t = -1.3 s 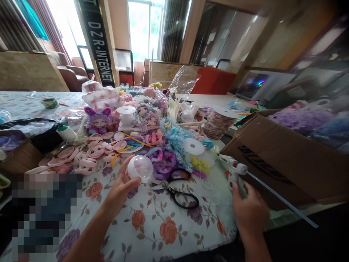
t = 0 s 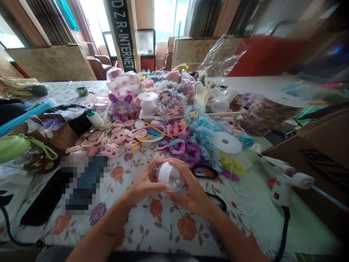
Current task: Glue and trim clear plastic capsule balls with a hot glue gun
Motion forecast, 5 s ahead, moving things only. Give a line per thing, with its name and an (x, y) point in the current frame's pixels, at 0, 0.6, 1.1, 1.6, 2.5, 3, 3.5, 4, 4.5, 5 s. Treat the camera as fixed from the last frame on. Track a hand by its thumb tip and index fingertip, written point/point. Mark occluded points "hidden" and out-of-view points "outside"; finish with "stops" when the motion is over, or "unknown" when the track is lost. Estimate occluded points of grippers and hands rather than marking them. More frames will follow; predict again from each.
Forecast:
left hand: (170, 186)/(170, 163) (167, 176)/(170, 159) (168, 173)/(168, 157) (159, 168)/(169, 158) (156, 164)/(168, 157) (165, 171)/(167, 157) (160, 165)/(168, 158) (153, 163)/(168, 159) (161, 167)/(166, 157) (154, 162)/(167, 155)
right hand: (166, 193)/(169, 162) (165, 190)/(170, 160) (166, 184)/(172, 157) (165, 184)/(173, 157) (163, 183)/(172, 158) (165, 182)/(172, 159) (162, 182)/(174, 158) (158, 185)/(173, 159) (163, 183)/(176, 157) (159, 188)/(180, 157)

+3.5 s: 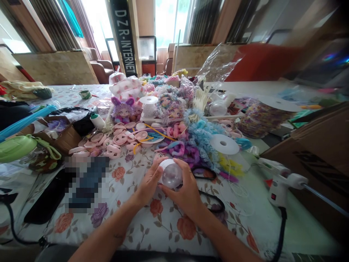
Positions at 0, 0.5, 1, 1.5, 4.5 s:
clear plastic capsule ball with white lace band: (171, 174) (170, 175) (171, 172) (168, 176) (162, 172)
left hand: (160, 165)/(167, 158) (154, 163)/(167, 159) (161, 167)/(166, 157) (154, 162)/(167, 156) (152, 158)/(163, 155)
right hand: (162, 182)/(174, 159) (159, 185)/(173, 160) (163, 182)/(176, 157) (159, 188)/(179, 157) (170, 181)/(178, 157)

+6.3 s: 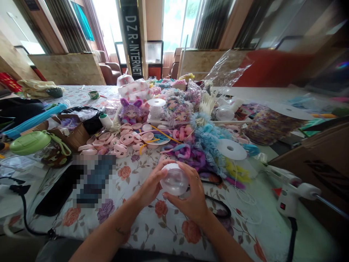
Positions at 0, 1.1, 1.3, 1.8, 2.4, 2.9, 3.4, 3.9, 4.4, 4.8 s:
clear plastic capsule ball with white lace band: (174, 180) (173, 182) (174, 180) (169, 171) (157, 157) (156, 157) (159, 161) (155, 155) stops
black-handled scissors: (210, 194) (210, 194) (210, 194) (210, 194) (198, 190) (200, 194) (196, 196) (180, 186) stops
left hand: (168, 168)/(175, 163) (170, 178)/(173, 165) (172, 176)/(174, 162) (168, 173)/(167, 156) (153, 156)/(153, 143) (149, 151)/(153, 146) (151, 152)/(157, 151) (156, 159)/(149, 146) (159, 160)/(149, 145) (161, 162)/(150, 146)
right hand: (165, 189)/(178, 165) (171, 189)/(176, 173) (171, 187)/(178, 172) (172, 187)/(183, 165) (204, 185)/(201, 181) (208, 194)/(206, 191) (194, 206)/(190, 213) (180, 191)/(189, 194) stops

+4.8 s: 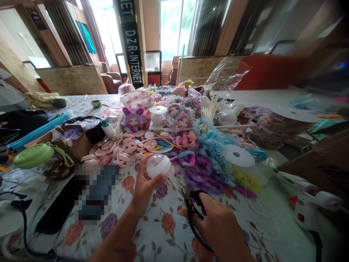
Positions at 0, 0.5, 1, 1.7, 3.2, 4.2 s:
clear plastic capsule ball with white lace band: (159, 167) (170, 173) (181, 173) stops
black-handled scissors: (188, 198) (204, 187) (200, 175) (196, 172) (197, 171) (200, 176)
left hand: (166, 172)/(154, 156) (164, 170)/(166, 158) (168, 177)/(168, 171) (170, 179)/(176, 175) (170, 178)/(174, 176) (168, 173)/(167, 163)
right hand: (186, 204)/(198, 208) (186, 191)/(192, 188) (179, 178)/(191, 166) (180, 180)/(194, 175) (182, 181)/(195, 178) (180, 179)/(189, 172)

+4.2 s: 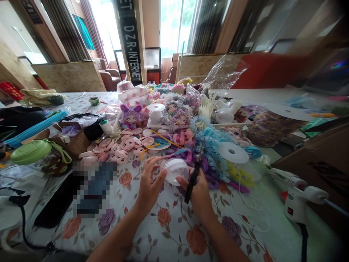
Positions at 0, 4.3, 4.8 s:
clear plastic capsule ball with white lace band: (176, 171) (164, 171) (165, 173)
black-handled scissors: (195, 172) (185, 214) (186, 215)
left hand: (165, 169)/(164, 160) (164, 177)/(162, 159) (164, 178)/(164, 161)
right hand: (176, 175)/(185, 169) (187, 236)/(193, 247) unknown

